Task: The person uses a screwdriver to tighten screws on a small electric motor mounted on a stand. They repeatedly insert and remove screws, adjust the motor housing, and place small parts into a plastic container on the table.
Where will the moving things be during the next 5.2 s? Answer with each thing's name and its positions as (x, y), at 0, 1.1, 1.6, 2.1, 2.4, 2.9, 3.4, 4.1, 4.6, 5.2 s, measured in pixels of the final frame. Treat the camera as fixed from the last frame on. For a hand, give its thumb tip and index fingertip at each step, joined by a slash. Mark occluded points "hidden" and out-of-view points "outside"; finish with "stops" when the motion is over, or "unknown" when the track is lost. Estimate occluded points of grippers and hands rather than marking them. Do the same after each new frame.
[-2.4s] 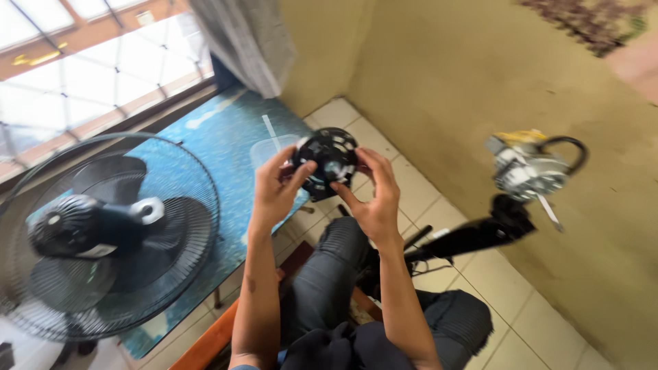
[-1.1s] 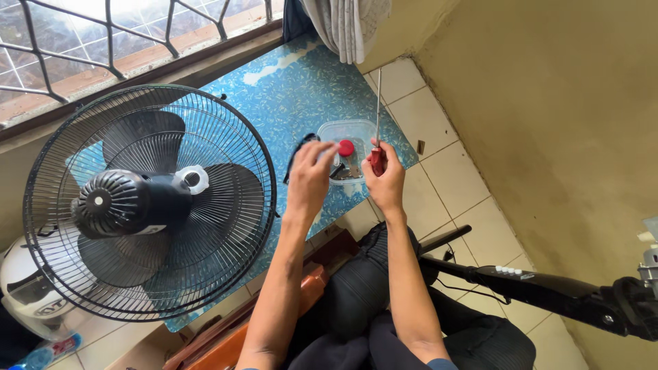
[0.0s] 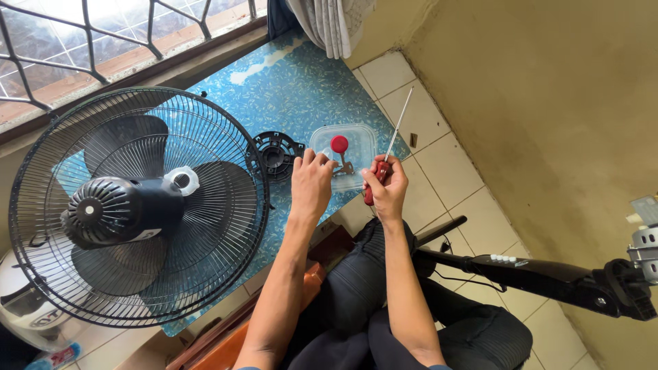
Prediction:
red-handled screwdriver: (387, 158) (381, 158) (379, 158) (378, 161) (379, 161) (380, 162) (383, 162) (381, 163) (382, 162) (477, 193)
small red round cap: (339, 144) (339, 144) (339, 144) (339, 144) (351, 148) (341, 157) (332, 164) stops
left hand: (327, 171)/(336, 164) (328, 172)/(333, 168) (327, 173)/(327, 166) (326, 175)/(332, 167) (324, 172)/(342, 145) (332, 171)/(329, 163) (333, 173)/(340, 167) (338, 178)/(343, 177) (331, 172)/(342, 149) (367, 170)/(374, 153)
right hand: (364, 170)/(375, 159) (360, 171)/(369, 160) (358, 172)/(368, 162) (358, 175)/(366, 164) (358, 175)/(366, 165) (359, 176)/(367, 165) (363, 176)/(371, 166) (362, 177)/(369, 166) (362, 177)/(370, 166) (444, 202)/(456, 198)

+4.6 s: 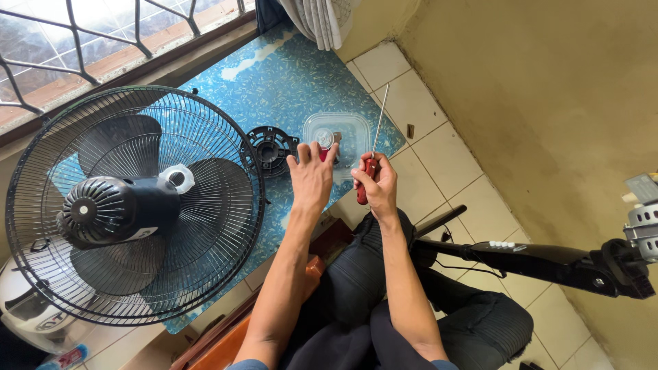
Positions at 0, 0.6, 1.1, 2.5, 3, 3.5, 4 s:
red-handled screwdriver: (372, 154) (463, 179) (656, 306) (646, 309) (646, 299) (646, 296) (634, 301)
silver electric fan motor: (644, 224) (644, 224) (644, 224) outside (644, 245) (605, 225) (617, 238)
left hand: (323, 166)/(333, 143) (357, 163)/(362, 145) (593, 185)/(601, 150) (600, 261)/(598, 256) (564, 180)/(557, 187) (569, 185)/(581, 187) (559, 187)/(568, 175)
right hand: (354, 170)/(361, 158) (433, 190)/(445, 186) (606, 284)/(616, 290) (606, 286)/(618, 287) (618, 286)/(618, 281) (625, 285)/(624, 278) (612, 287)/(614, 277)

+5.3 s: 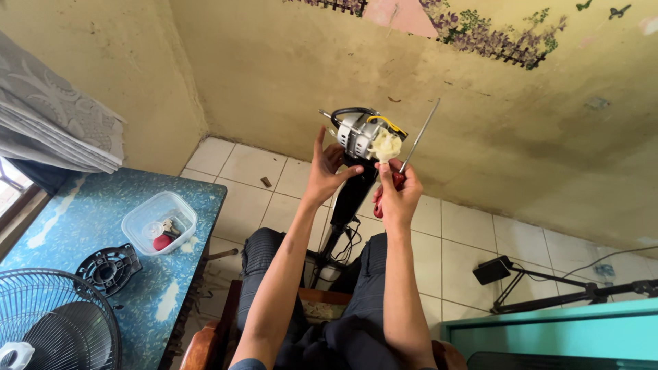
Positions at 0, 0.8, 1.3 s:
red-handled screwdriver: (404, 165) (422, 178) (392, 168)
silver electric fan motor: (365, 137) (336, 137) (331, 135)
left hand: (360, 171)/(324, 128) (375, 177)/(364, 155) (375, 177)/(352, 156)
right hand: (386, 164)/(388, 161) (394, 173)/(403, 166) (373, 168)/(372, 163)

